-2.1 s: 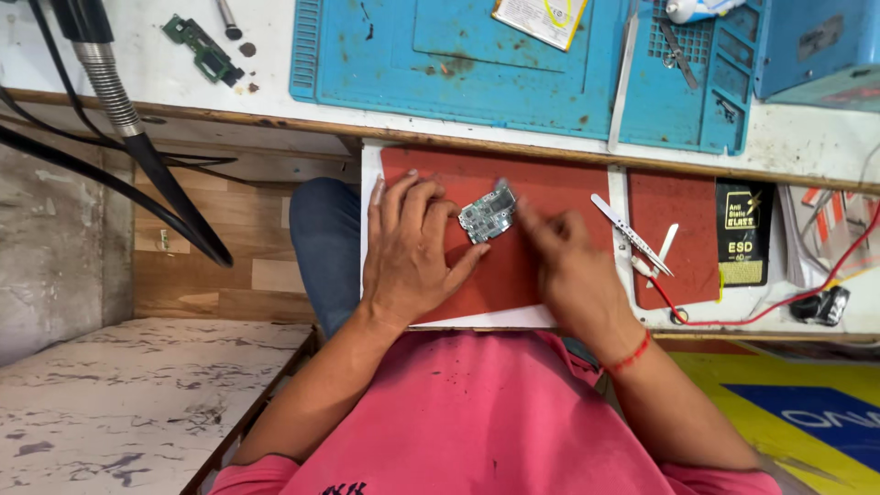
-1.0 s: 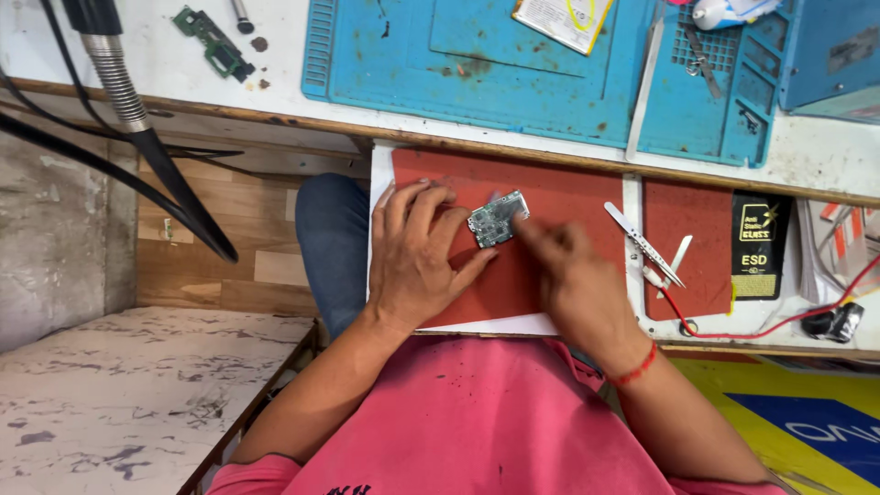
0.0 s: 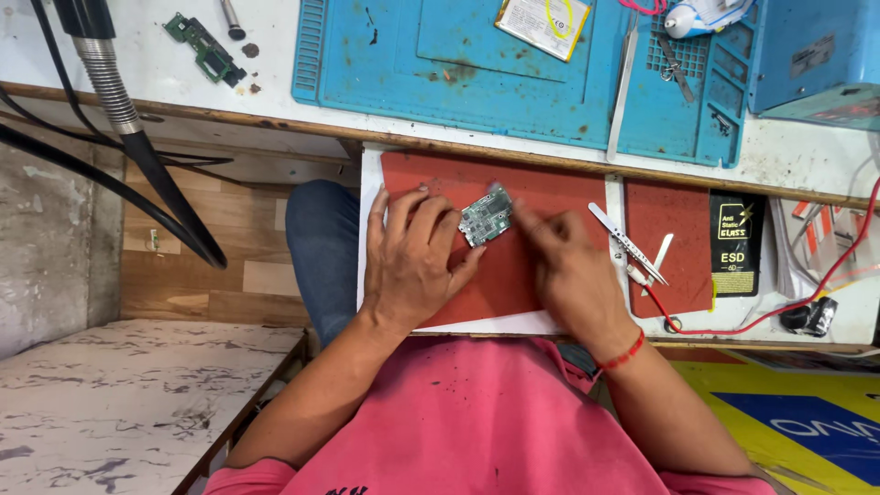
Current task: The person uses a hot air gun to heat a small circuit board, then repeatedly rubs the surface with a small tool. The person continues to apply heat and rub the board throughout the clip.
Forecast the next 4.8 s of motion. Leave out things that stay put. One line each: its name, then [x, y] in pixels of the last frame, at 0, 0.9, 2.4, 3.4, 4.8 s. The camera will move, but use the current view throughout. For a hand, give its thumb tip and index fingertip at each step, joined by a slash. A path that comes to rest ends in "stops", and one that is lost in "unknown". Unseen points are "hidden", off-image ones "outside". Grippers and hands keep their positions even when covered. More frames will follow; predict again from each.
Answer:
small cleaning brush: [505, 199] [492, 230] [495, 231] [502, 201] [502, 203]

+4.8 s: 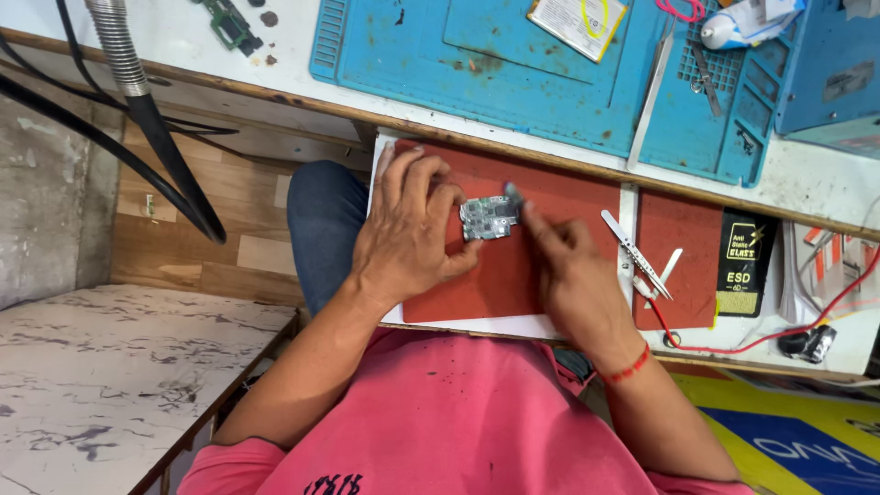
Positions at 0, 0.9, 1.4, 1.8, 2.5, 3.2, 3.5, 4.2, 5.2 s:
small cleaning brush: [516, 197] [505, 222] [513, 205] [508, 214] [510, 198] [505, 207] [502, 206] [499, 222] [496, 229]

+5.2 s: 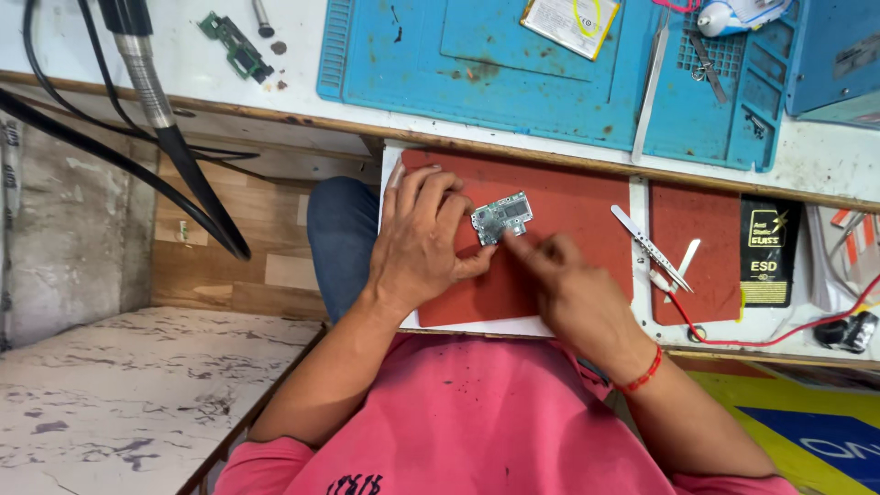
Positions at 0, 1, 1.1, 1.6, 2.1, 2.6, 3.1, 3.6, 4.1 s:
small cleaning brush: [499, 231] [499, 225] [492, 228] [502, 228] [501, 224] [504, 214] [497, 229] [512, 227] [503, 229]
left hand: [487, 252]/[465, 210] [488, 254]/[480, 181] [488, 252]/[482, 178] [488, 252]/[474, 206] [486, 251]/[469, 204] [485, 247]/[469, 205] [488, 257]/[469, 206] stops
right hand: [553, 275]/[514, 225] [542, 271]/[511, 226] [539, 271]/[508, 227] [551, 265]/[516, 221] [548, 263]/[512, 216] [547, 258]/[516, 217] [545, 267]/[508, 222] [557, 273]/[519, 230] [549, 271]/[512, 228]

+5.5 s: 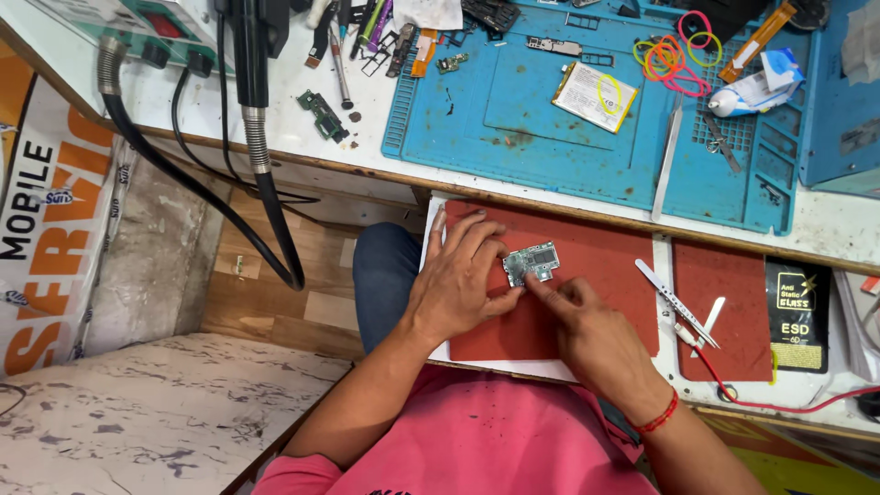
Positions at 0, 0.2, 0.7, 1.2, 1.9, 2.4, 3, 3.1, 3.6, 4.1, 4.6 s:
small cleaning brush: [524, 272] [538, 261] [536, 249] [536, 268] [546, 240] [539, 236] [514, 268] [544, 239] stops

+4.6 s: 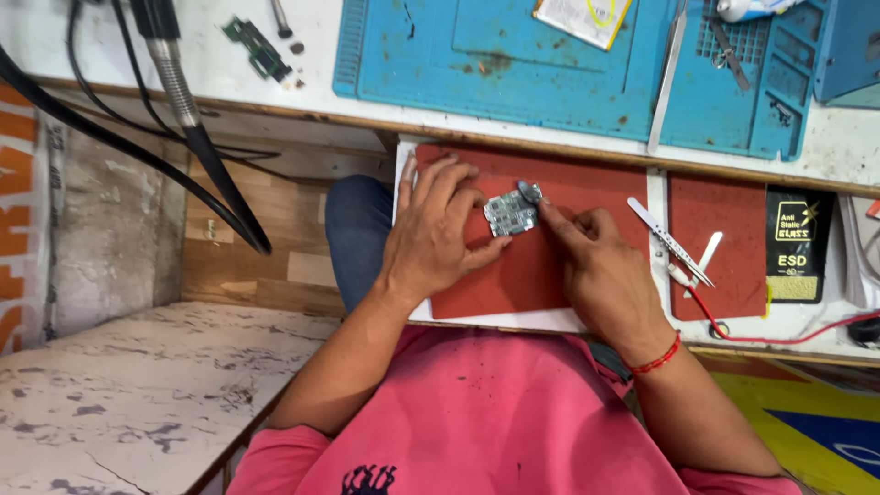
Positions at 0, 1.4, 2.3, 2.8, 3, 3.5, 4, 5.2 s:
small cleaning brush: [531, 194] [510, 199] [512, 224] [519, 228] [520, 209] [505, 222] [518, 216] [518, 220]
right hand: [571, 260]/[536, 217] [563, 262]/[522, 216] [574, 262]/[534, 218] [577, 283]/[538, 225] [572, 259]/[536, 209] [573, 263]/[529, 220] [575, 260]/[528, 218] [566, 264]/[530, 218]

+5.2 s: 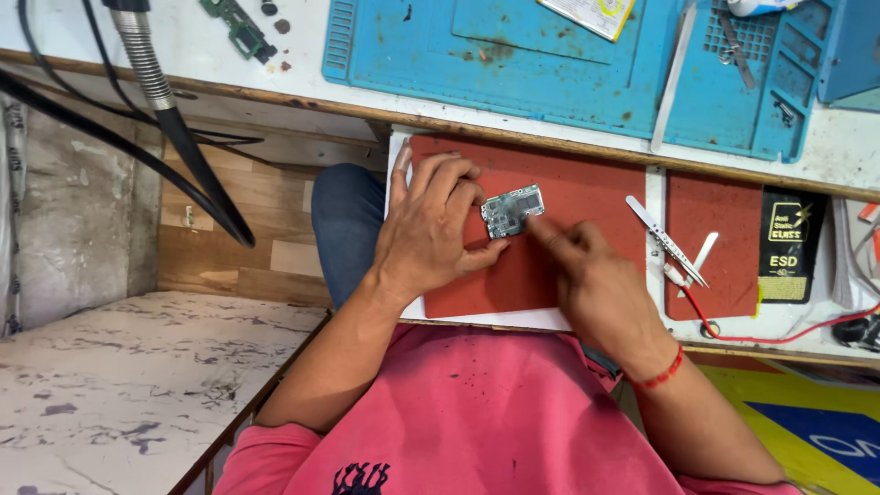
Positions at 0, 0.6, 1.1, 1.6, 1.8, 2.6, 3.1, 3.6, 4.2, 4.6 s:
small cleaning brush: [518, 214] [528, 199] [514, 211] [513, 221] [510, 221] [521, 202] [517, 199] [495, 210] [534, 185] [507, 216]
right hand: [566, 260]/[531, 213] [582, 257]/[547, 206] [572, 259]/[533, 210] [565, 263]/[528, 215] [568, 266]/[530, 219] [564, 266]/[529, 213] [564, 262]/[526, 212] [545, 275]/[510, 221] [567, 254]/[535, 203] [562, 262]/[527, 215]

